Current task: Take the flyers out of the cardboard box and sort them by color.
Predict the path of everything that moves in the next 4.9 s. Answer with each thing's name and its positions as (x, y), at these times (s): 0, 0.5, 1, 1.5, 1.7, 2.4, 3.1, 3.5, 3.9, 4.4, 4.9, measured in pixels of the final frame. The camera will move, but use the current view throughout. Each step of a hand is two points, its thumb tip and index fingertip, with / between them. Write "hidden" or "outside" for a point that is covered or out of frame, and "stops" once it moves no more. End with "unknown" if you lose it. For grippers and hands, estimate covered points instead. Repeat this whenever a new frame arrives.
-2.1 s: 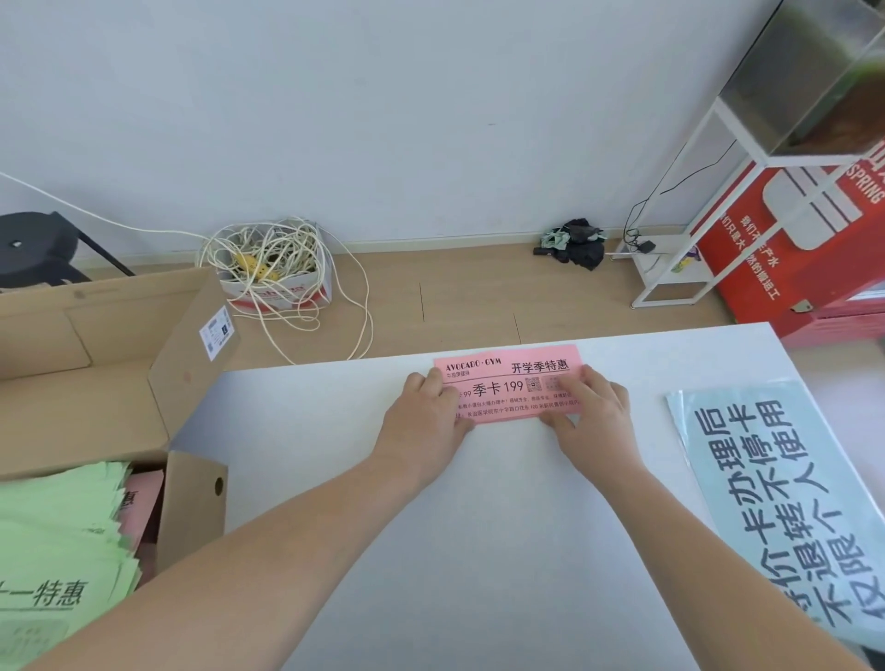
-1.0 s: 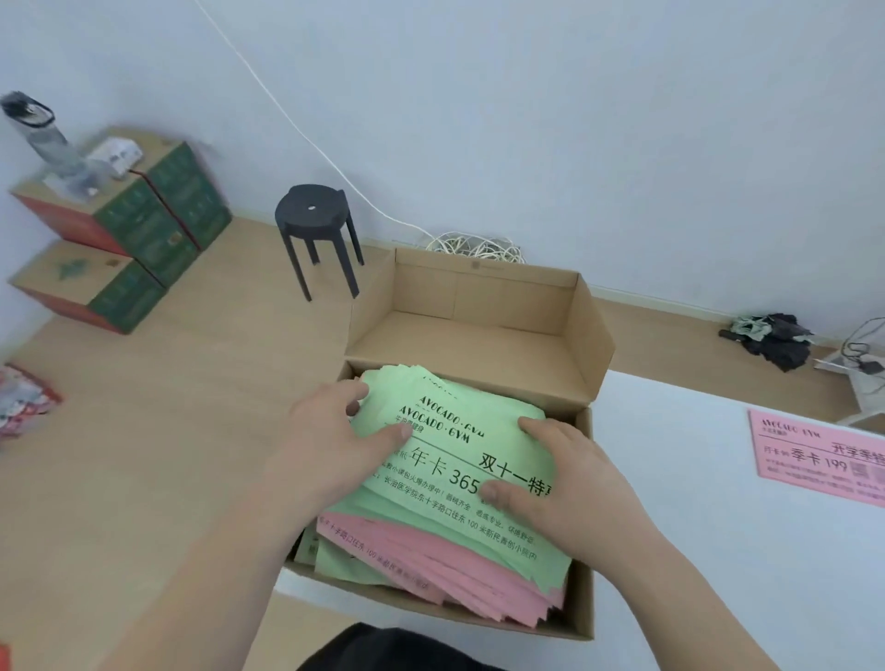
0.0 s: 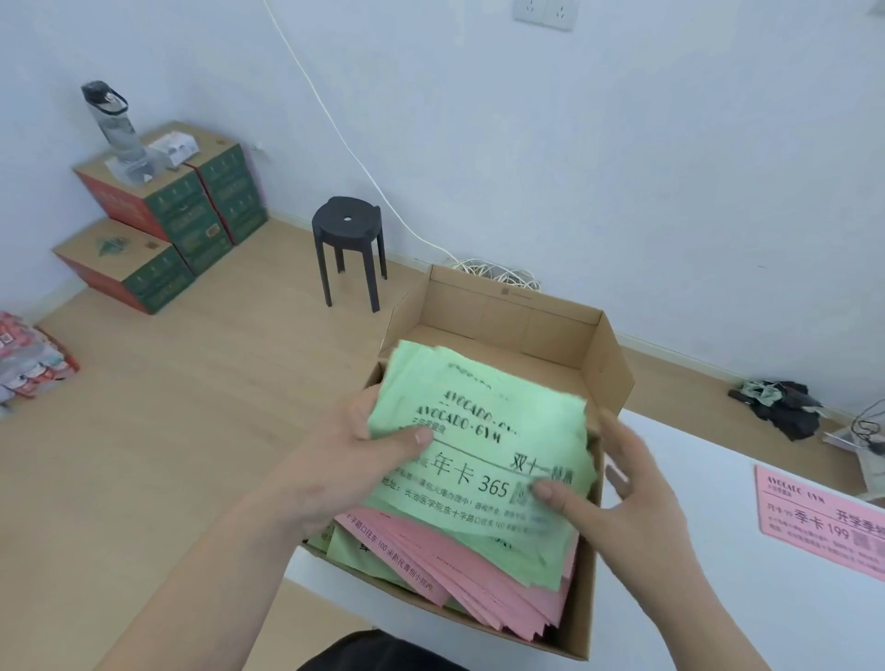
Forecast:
stack of green flyers: (477, 457) (500, 430) (481, 411) (482, 413) (476, 414) (474, 386) (500, 377) (750, 526) (832, 634) (833, 617) (852, 620)
left hand: (430, 432)/(445, 414) (422, 449)/(438, 425) (440, 409)/(435, 384) (407, 344)/(423, 380) (406, 346)/(413, 371) (420, 380)/(417, 360) (461, 373)/(475, 365) (743, 498)/(777, 499) (841, 620)/(848, 617) (801, 607)/(804, 613) (831, 659)/(806, 605)
right hand: (531, 494)/(586, 409) (568, 449)/(566, 418) (577, 363)/(562, 409) (566, 367)/(559, 382) (553, 352)/(529, 384) (536, 370)/(533, 377) (558, 397)/(561, 366) (848, 554)/(837, 530) outside outside outside

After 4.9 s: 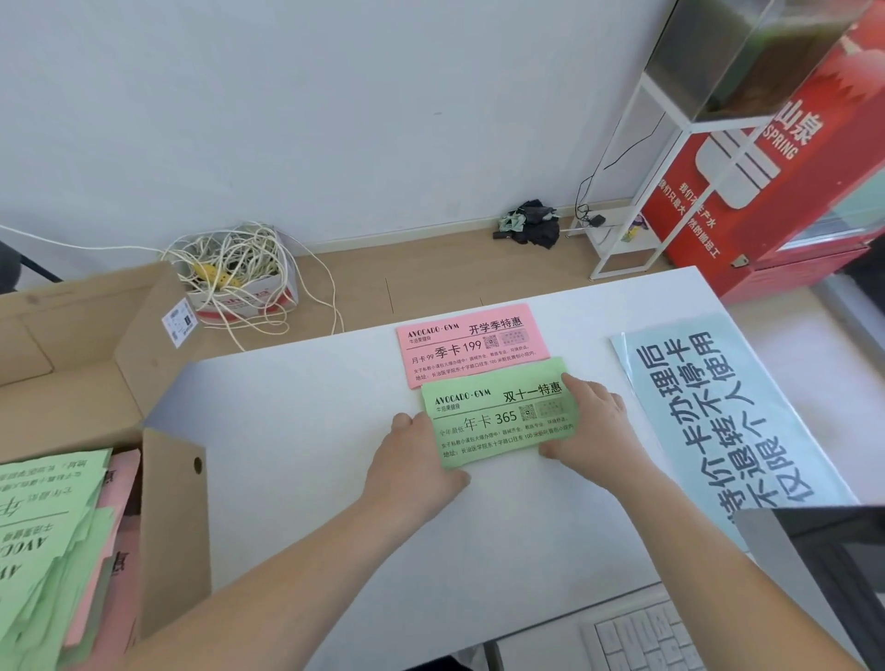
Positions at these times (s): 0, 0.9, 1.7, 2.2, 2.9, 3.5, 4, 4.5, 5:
stack of green flyers: (501, 412) (479, 419) stops
stack of green flyers: (39, 505) (39, 505) outside outside outside outside outside outside outside
left hand: (463, 471)/(443, 436) outside outside outside outside outside outside outside outside
right hand: (539, 447)/(565, 376) outside outside/(2, 502) outside outside outside outside outside outside

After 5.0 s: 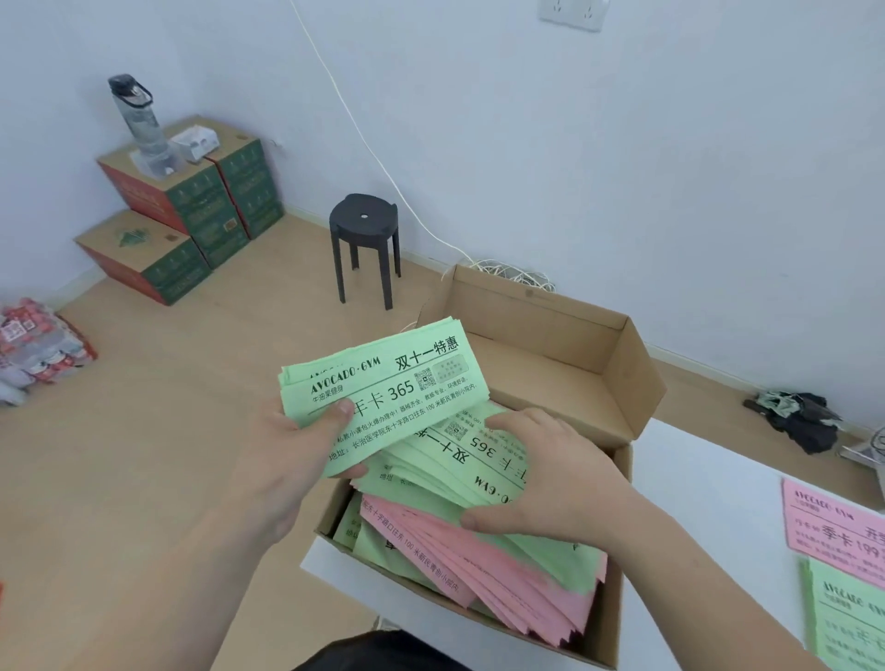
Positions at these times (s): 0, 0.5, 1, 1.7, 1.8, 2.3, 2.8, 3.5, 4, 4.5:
stack of green flyers: (387, 392) (422, 405) (373, 380) (596, 392) (598, 390) (517, 443) (505, 475) (521, 447) (515, 459) (635, 448)
left hand: (348, 402)/(352, 389) (389, 407)/(395, 396) (345, 399)/(343, 377) (538, 422)/(509, 389) (542, 427)/(519, 392) (463, 435)/(460, 379) (459, 480)/(464, 450) (484, 434)/(457, 396) (471, 451)/(479, 408) (584, 433)/(590, 389)
right hand: (461, 523)/(479, 422) (490, 504)/(502, 425) (545, 473)/(535, 448) (592, 412)/(591, 375) (594, 411)/(591, 371) (586, 477)/(595, 439) (625, 426)/(610, 454) (688, 402)/(630, 428) (652, 403)/(613, 437) (749, 475)/(729, 456)

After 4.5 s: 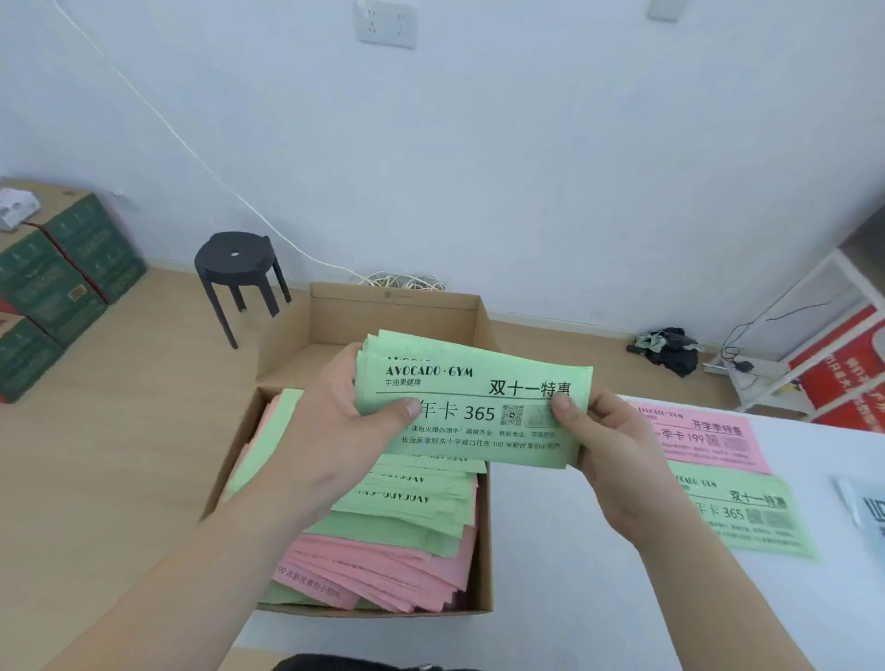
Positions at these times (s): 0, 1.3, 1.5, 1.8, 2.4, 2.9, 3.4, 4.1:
stack of green flyers: (473, 408) (717, 543) (739, 522) (717, 508) (723, 513) (743, 506) stops
stack of green flyers: (394, 484) (394, 484) (394, 484) (394, 484) (394, 484) (394, 484) (371, 454) (381, 412)
left hand: (412, 406)/(408, 365) (680, 532)/(689, 508) (711, 503)/(743, 496) (691, 495)/(708, 481) (701, 510)/(712, 499) (616, 485)/(639, 478) (359, 519)/(353, 417) (330, 524)/(349, 390)
right hand: (554, 403)/(546, 392) (816, 544)/(830, 524) (841, 528)/(816, 497) (807, 507)/(785, 481) (811, 522)/(809, 497) (633, 462)/(616, 450) (387, 531)/(412, 439) (414, 415)/(405, 414)

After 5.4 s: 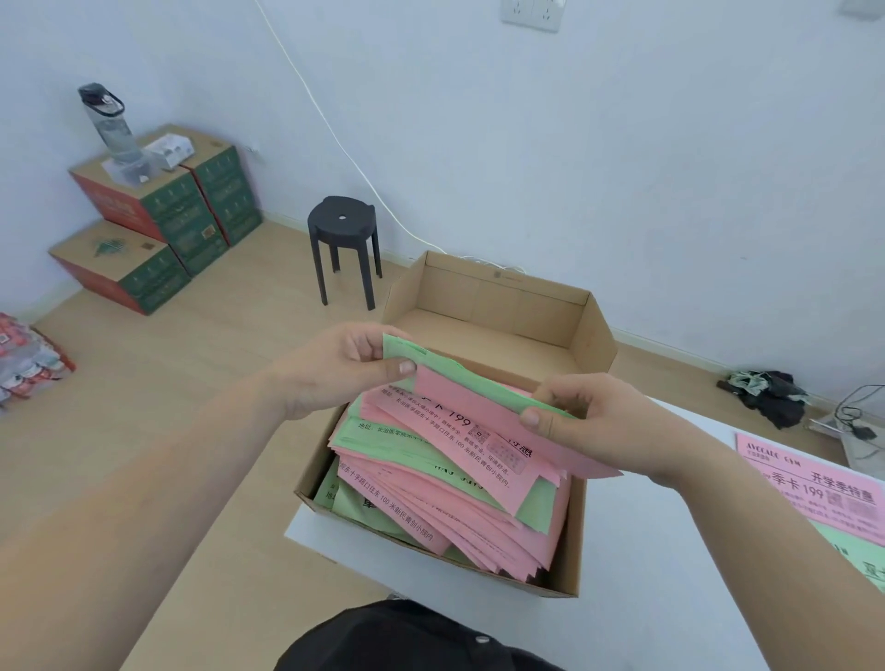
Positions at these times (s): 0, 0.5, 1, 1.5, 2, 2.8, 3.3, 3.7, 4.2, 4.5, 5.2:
stack of green flyers: (477, 380) (484, 383) (591, 347) (700, 522) (659, 521) (656, 521) (661, 531) (741, 566) (829, 578) (808, 576) (821, 577)
left hand: (412, 366)/(423, 363) (427, 340)/(439, 330) (641, 374)/(648, 380) (700, 535)/(727, 523) (642, 545)/(645, 545) (668, 545)/(640, 526) (666, 543)/(655, 541) (774, 547)/(770, 548) (828, 536)/(853, 543) (803, 538)/(769, 513) (819, 606)/(798, 568)
right hand: (517, 415)/(529, 430) (525, 403)/(538, 407) (611, 450)/(623, 434) (762, 560)/(769, 509) (750, 552)/(774, 505) (764, 502)/(753, 508) (782, 503)/(746, 506) outside outside outside outside

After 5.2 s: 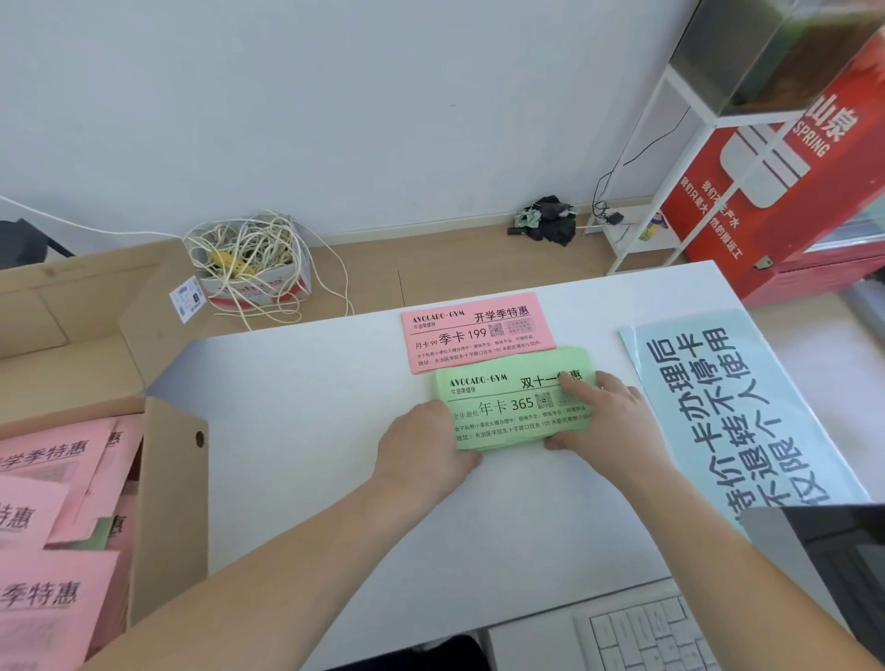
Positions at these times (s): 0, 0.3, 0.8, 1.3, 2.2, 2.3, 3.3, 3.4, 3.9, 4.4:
stack of pink flyers: (55, 519) (55, 519) (55, 519) (76, 519) (102, 478) (98, 479) (63, 453) (48, 456) (23, 457) outside
left hand: (474, 451)/(447, 429) (469, 479)/(435, 452) outside outside outside outside outside outside outside outside
right hand: (547, 439)/(563, 370) (551, 450)/(572, 368) (24, 543)/(3, 525) outside outside outside outside outside outside outside

